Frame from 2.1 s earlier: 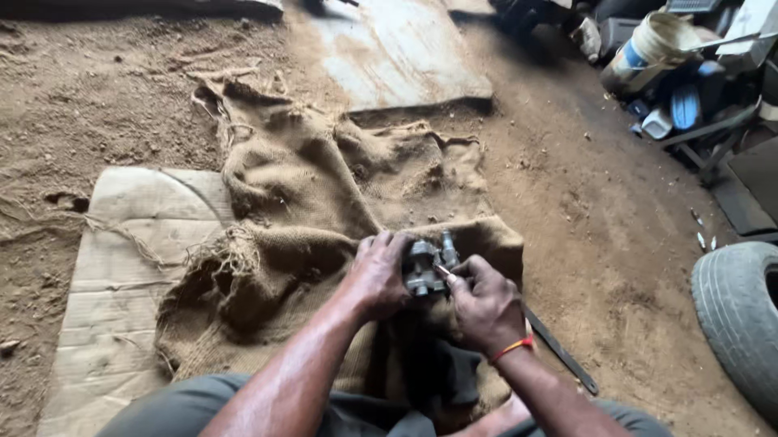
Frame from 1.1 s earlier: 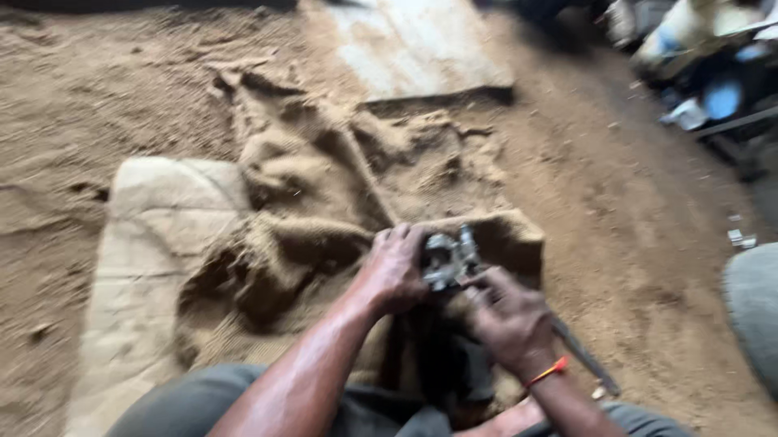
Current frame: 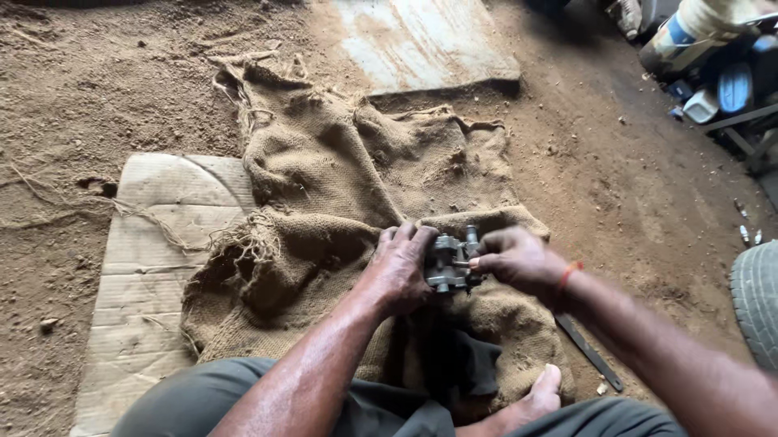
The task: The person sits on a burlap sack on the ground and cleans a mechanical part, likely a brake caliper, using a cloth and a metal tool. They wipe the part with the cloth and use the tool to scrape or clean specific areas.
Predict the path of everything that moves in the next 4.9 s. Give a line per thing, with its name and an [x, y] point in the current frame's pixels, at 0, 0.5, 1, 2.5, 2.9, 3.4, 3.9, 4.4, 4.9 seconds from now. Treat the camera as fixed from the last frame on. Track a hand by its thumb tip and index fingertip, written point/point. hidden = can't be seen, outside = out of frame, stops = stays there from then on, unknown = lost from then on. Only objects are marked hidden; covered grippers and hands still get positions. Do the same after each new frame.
small thin metal scraper: [463, 263] [458, 264] [452, 264] [464, 283] [483, 281] [472, 275] [453, 263] [471, 250] hidden
left hand: [451, 293]/[439, 237] [448, 288]/[440, 224] [451, 289]/[438, 229] [449, 298]/[441, 232] [452, 294]/[434, 233] [447, 299]/[435, 230] [455, 293]/[429, 210] [440, 267]/[395, 208] [444, 277]/[402, 212]
right hand: [464, 263]/[466, 264] [480, 266]/[468, 257] [466, 272]/[468, 268] [468, 283]/[469, 272] [494, 291]/[491, 284] [481, 280]/[487, 276] [462, 269]/[462, 265] [472, 255]/[470, 256] [447, 258]/[451, 245]

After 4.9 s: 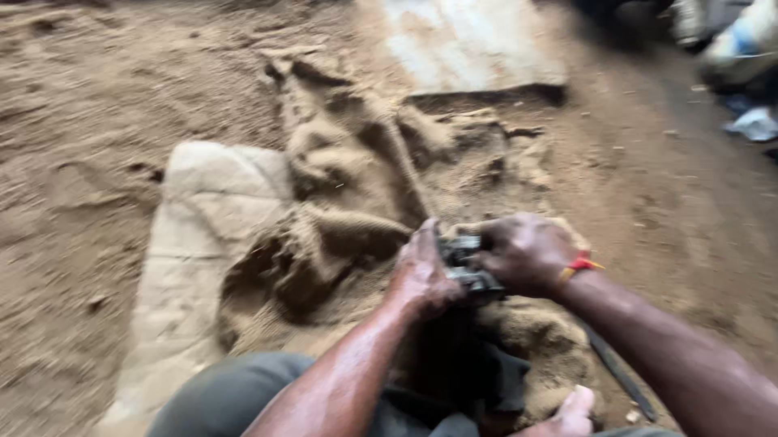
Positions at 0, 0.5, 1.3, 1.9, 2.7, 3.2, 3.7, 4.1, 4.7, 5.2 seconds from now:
grey metal mechanical part: [466, 265] [455, 269] [481, 270] [471, 266] [469, 269] [456, 265] stops
small thin metal scraper: hidden hidden hidden [486, 265] [487, 270] [460, 263] [472, 271] hidden hidden hidden
left hand: [468, 282]/[430, 214] [470, 288]/[423, 226] [447, 242]/[438, 228] [467, 280]/[432, 217] [439, 239]/[434, 224] [473, 283]/[435, 227] [462, 286]/[420, 218] [467, 291]/[421, 226] [469, 300]/[429, 226] [478, 293]/[429, 227]
right hand: [474, 264]/[478, 251] [465, 270]/[460, 240] [473, 253]/[488, 244] [489, 263]/[498, 268] [497, 273]/[512, 281] [474, 266]/[487, 272] [474, 266]/[480, 252] [466, 270]/[460, 240] [476, 267]/[485, 267] [474, 267]/[491, 265]

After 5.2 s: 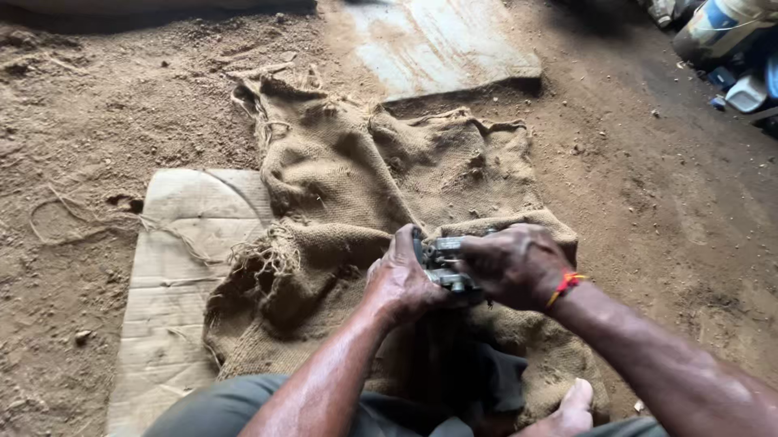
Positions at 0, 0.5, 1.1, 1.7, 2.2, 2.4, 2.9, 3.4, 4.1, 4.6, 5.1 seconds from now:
grey metal mechanical part: [446, 267] [446, 265] [445, 261] [457, 260] [455, 261] [450, 265] [451, 270] [464, 255] [458, 267] [459, 265] [457, 279]
small thin metal scraper: hidden [452, 256] [456, 255] [472, 256] [473, 262] [474, 259] [476, 276] [479, 276] [483, 276] [520, 255] hidden
left hand: [470, 293]/[416, 230] [465, 283]/[416, 228] [465, 285]/[414, 223] [464, 280]/[417, 224] [452, 278]/[415, 223] [444, 278]/[411, 221] [462, 292]/[412, 230] [454, 278]/[408, 217] [455, 284]/[413, 216] [450, 304]/[404, 211] [447, 240]/[409, 242]
right hand: [464, 267]/[481, 263] [467, 255]/[481, 252] [469, 262]/[478, 255] [475, 263]/[483, 257] [479, 260]/[484, 256] [479, 263]/[486, 258] [471, 266]/[477, 252] [497, 255]/[506, 252] [486, 272]/[491, 249] [522, 261]/[523, 277] [507, 274]/[489, 273]

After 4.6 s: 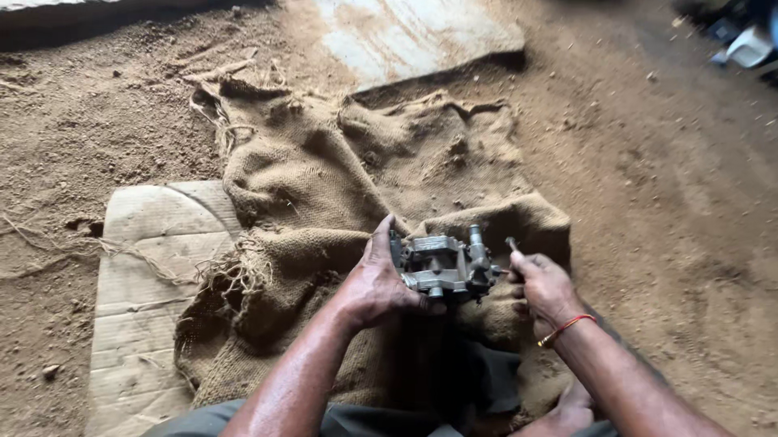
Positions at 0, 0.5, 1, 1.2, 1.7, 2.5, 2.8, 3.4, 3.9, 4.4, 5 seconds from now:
grey metal mechanical part: [442, 267] [444, 280] [476, 244] [447, 261] [449, 236] [494, 218] [495, 225] [457, 275] [447, 272] [450, 272] [443, 267]
small thin metal scraper: [513, 248] hidden hidden hidden hidden hidden hidden hidden [502, 274] [530, 274] [539, 287]
dark cloth rag: [481, 379] [481, 379] [481, 379] [481, 379] [481, 379] [481, 379] [481, 379] [481, 379] [481, 379] [481, 379] [486, 357]
left hand: [434, 310]/[382, 211] [424, 243]/[391, 244] [437, 220]/[414, 196] [418, 219]/[415, 236] [408, 202]/[406, 202] [371, 195]/[397, 153] [390, 196]/[406, 162] [420, 228]/[435, 240] [456, 295]/[383, 241] [445, 304]/[407, 240] [437, 302]/[405, 237]
right hand: [516, 254]/[518, 270] [499, 269]/[479, 270] [555, 220]/[519, 217] [517, 244]/[499, 249] [537, 235]/[525, 241] [607, 241]/[597, 239] [599, 227]/[582, 235] [508, 252]/[493, 260] [496, 258]/[485, 264] [531, 296]/[541, 280] [515, 327]/[521, 326]

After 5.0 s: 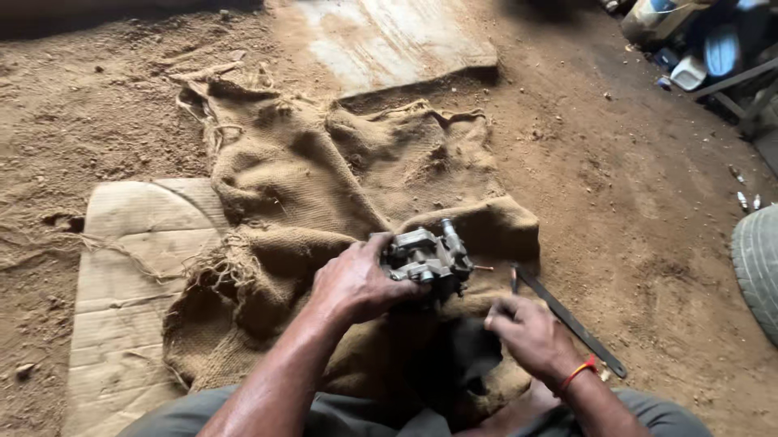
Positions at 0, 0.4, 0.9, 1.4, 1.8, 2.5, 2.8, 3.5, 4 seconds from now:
grey metal mechanical part: [427, 262] [423, 264] [424, 265] [421, 259] [413, 261] [412, 259] [425, 260] [417, 268] [403, 268]
dark cloth rag: [466, 350] [459, 340] [440, 356] [460, 337] [442, 320] [452, 312] [488, 302] [456, 318] [437, 316]
right hand: [492, 320]/[497, 320] [483, 314]/[480, 304] [473, 338]/[470, 324] [495, 270]/[485, 265] [428, 240]/[436, 227] [439, 257]/[444, 245] [492, 255]/[491, 254] [464, 276]/[439, 267] [434, 285]/[406, 266]

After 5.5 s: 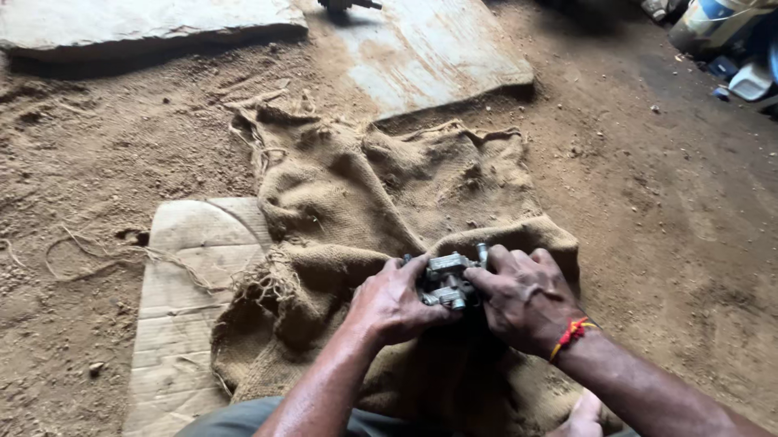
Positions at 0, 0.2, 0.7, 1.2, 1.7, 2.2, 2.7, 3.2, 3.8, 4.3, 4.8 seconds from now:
small thin metal scraper: hidden hidden [542, 300] [542, 300] [542, 300] [542, 300] [532, 309] [524, 299] [443, 267] [423, 252] [443, 249]
dark cloth rag: [480, 340] [481, 335] [500, 343] [482, 340] [470, 408] [471, 393] stops
right hand: [486, 297]/[467, 274] [487, 295]/[472, 288] [519, 319]/[500, 311] [479, 303]/[457, 275] [482, 382]/[478, 356] [583, 312]/[587, 303] [541, 303]/[559, 316] [540, 312]/[553, 313] [511, 251]/[513, 247] [473, 266]/[478, 256] [488, 248]/[494, 240]

